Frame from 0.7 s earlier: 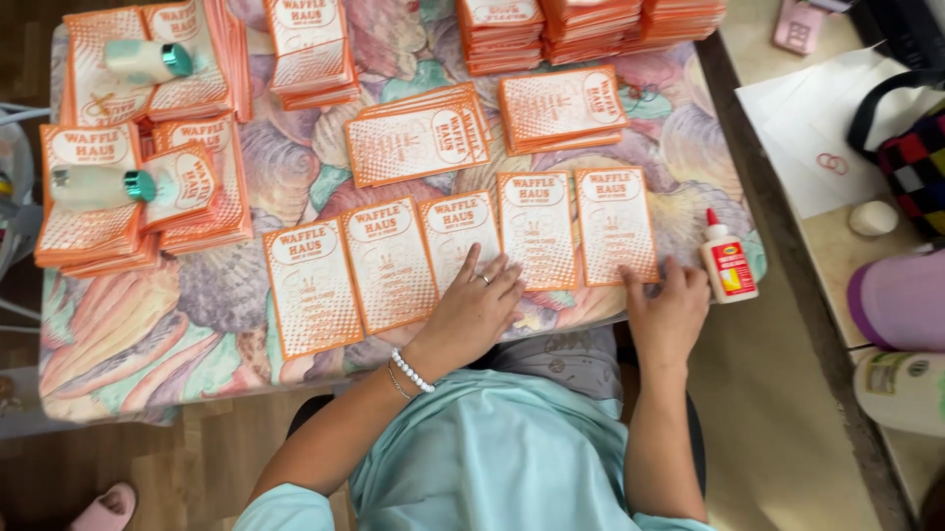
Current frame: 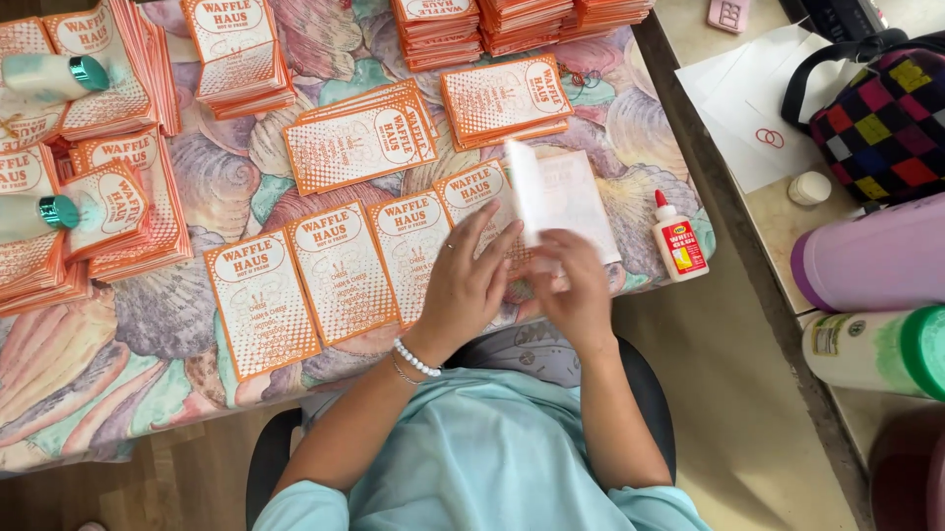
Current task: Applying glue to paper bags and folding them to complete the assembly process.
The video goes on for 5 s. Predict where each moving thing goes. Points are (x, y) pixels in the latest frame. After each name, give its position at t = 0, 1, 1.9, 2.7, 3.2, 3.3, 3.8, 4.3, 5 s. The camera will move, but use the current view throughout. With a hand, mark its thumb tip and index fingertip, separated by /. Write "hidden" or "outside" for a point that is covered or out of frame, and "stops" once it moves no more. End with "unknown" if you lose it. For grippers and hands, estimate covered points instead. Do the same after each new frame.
white glue bottle with red nozzle: (678, 242) (678, 242) (687, 232) (577, 233) (545, 238) (542, 239) (553, 240) (560, 237) (600, 229)
left hand: (503, 257)/(521, 221) (498, 298)/(511, 271) (498, 308)/(510, 279) stops
right hand: (533, 266)/(531, 250) (576, 240)/(569, 228) (677, 243)/(717, 239) (591, 238)/(618, 210) (533, 252)/(566, 215) (530, 252)/(554, 220) (549, 247)/(567, 228) (557, 245)/(575, 228) (598, 234)/(617, 216)

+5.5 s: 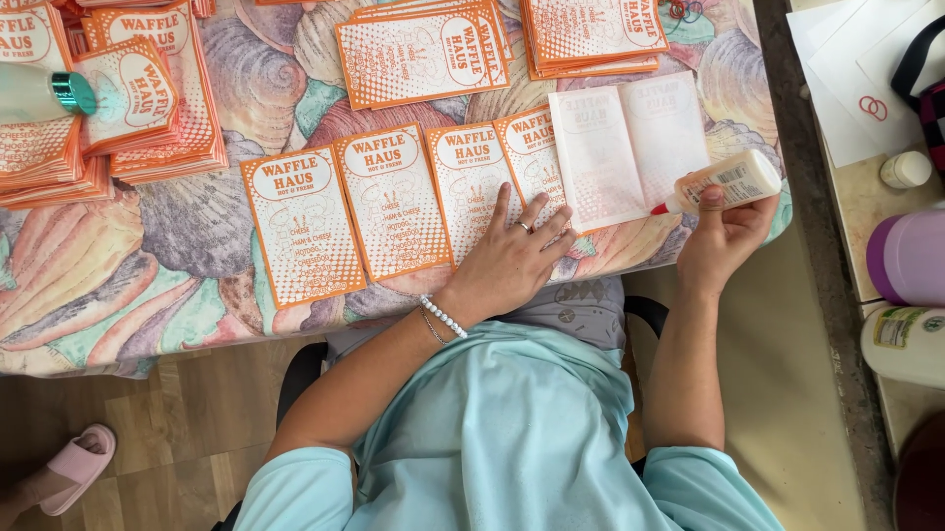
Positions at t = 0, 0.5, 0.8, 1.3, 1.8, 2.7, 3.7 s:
white glue bottle with red nozzle: (725, 183) (768, 176) (789, 170) (779, 170) (636, 177) (617, 135) (599, 50)
right hand: (714, 181)/(748, 165) (761, 170)/(794, 160) (785, 165)/(824, 154) (770, 176)/(810, 158) (633, 187)/(652, 165) (613, 139)/(630, 117) (593, 54)/(609, 31)

